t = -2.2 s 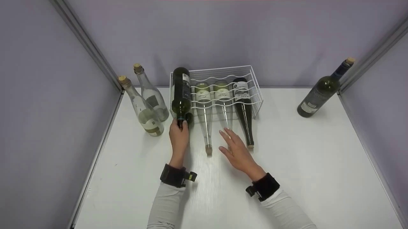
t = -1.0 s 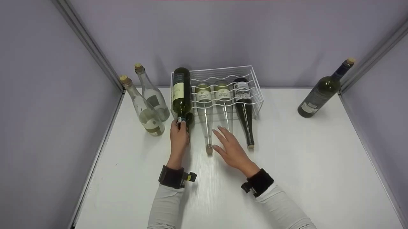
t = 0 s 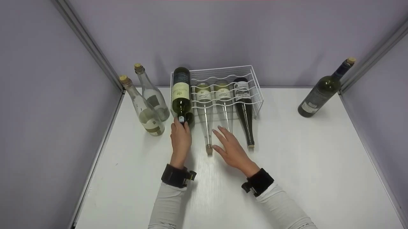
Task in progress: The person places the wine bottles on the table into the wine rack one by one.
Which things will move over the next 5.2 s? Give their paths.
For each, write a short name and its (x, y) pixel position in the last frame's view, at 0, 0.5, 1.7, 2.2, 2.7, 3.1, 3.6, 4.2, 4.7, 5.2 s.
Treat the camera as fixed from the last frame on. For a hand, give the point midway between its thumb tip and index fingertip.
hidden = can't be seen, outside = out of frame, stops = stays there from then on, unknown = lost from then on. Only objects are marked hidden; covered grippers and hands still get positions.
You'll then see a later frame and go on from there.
clear wine bottle with gold and white label: (145, 111) (145, 111) (145, 111) (145, 111) (143, 110) (143, 110) (145, 110) (161, 114) (165, 120) (166, 121)
left hand: (180, 119) (180, 118) (146, 120) (146, 115) (147, 113) (148, 113) (148, 115) (153, 118) (157, 118) (161, 118)
right hand: (212, 138) (211, 138) (203, 133) (203, 132) unknown

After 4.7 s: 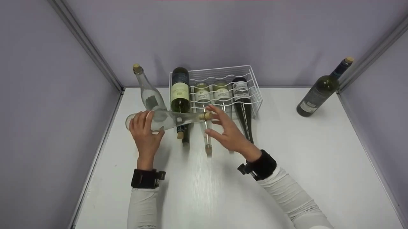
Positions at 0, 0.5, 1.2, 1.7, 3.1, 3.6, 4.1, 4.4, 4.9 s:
clear wine bottle with gold and white label: (164, 120) (166, 121) (167, 119) (171, 117) (199, 102) (210, 98) (213, 96) (211, 94) (206, 94)
left hand: (156, 119) (160, 118) (164, 116) (169, 115) (196, 118) (202, 120) stops
right hand: (205, 118) (203, 128) (201, 132) (204, 132) (221, 126) (226, 124) (225, 123) (221, 121) (214, 118)

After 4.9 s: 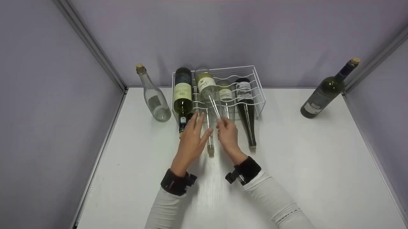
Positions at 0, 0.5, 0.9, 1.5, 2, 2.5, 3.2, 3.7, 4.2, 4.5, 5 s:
left hand: (207, 120) (206, 121) (205, 121) (203, 120) (201, 120) (205, 122) (223, 128) (237, 134) (243, 135) (249, 137) (254, 139)
right hand: (217, 119) (213, 122) (210, 124) (207, 126) (206, 122) (214, 123) (250, 122) (277, 119) (302, 115) (315, 111) (333, 99)

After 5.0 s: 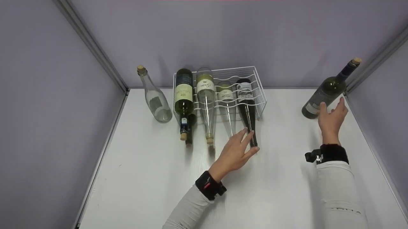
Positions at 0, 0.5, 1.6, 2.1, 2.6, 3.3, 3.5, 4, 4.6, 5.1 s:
dark green wine bottle with dark neck foil: (328, 92) (328, 92) (326, 93) (324, 95) (323, 98) (308, 102) (303, 104) (293, 112) (285, 119) (280, 121)
right hand: (334, 99) (339, 88) (335, 85) (331, 86) (328, 89) (309, 96) (303, 99) (292, 111) (279, 121) (270, 128)

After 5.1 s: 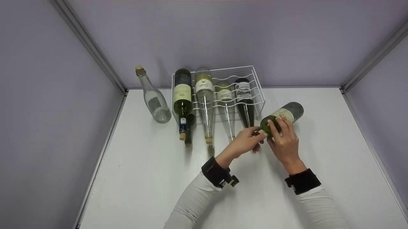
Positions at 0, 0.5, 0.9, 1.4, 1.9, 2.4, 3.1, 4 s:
dark green wine bottle with dark neck foil: (279, 120) (279, 117) (275, 111) (270, 108) (261, 103) (245, 100) (231, 97) (228, 96)
left hand: (266, 132) (263, 133) (259, 130) (254, 128) (249, 126) (239, 124) (230, 119) (229, 116)
right hand: (269, 127) (268, 127) (272, 126) (273, 121) (265, 117) (258, 120) (256, 123) (252, 124)

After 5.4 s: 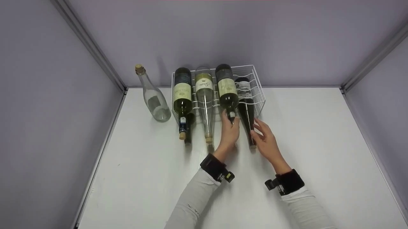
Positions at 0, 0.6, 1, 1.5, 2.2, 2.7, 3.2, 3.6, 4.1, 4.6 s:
left hand: (230, 111) (231, 112) (233, 111) (230, 118) (195, 113) (170, 111) (154, 110) (148, 105) (149, 98) (149, 96)
right hand: (253, 125) (252, 124) (252, 124) (250, 123) (243, 118) (235, 113) (227, 110) (222, 109) (214, 111) (210, 114)

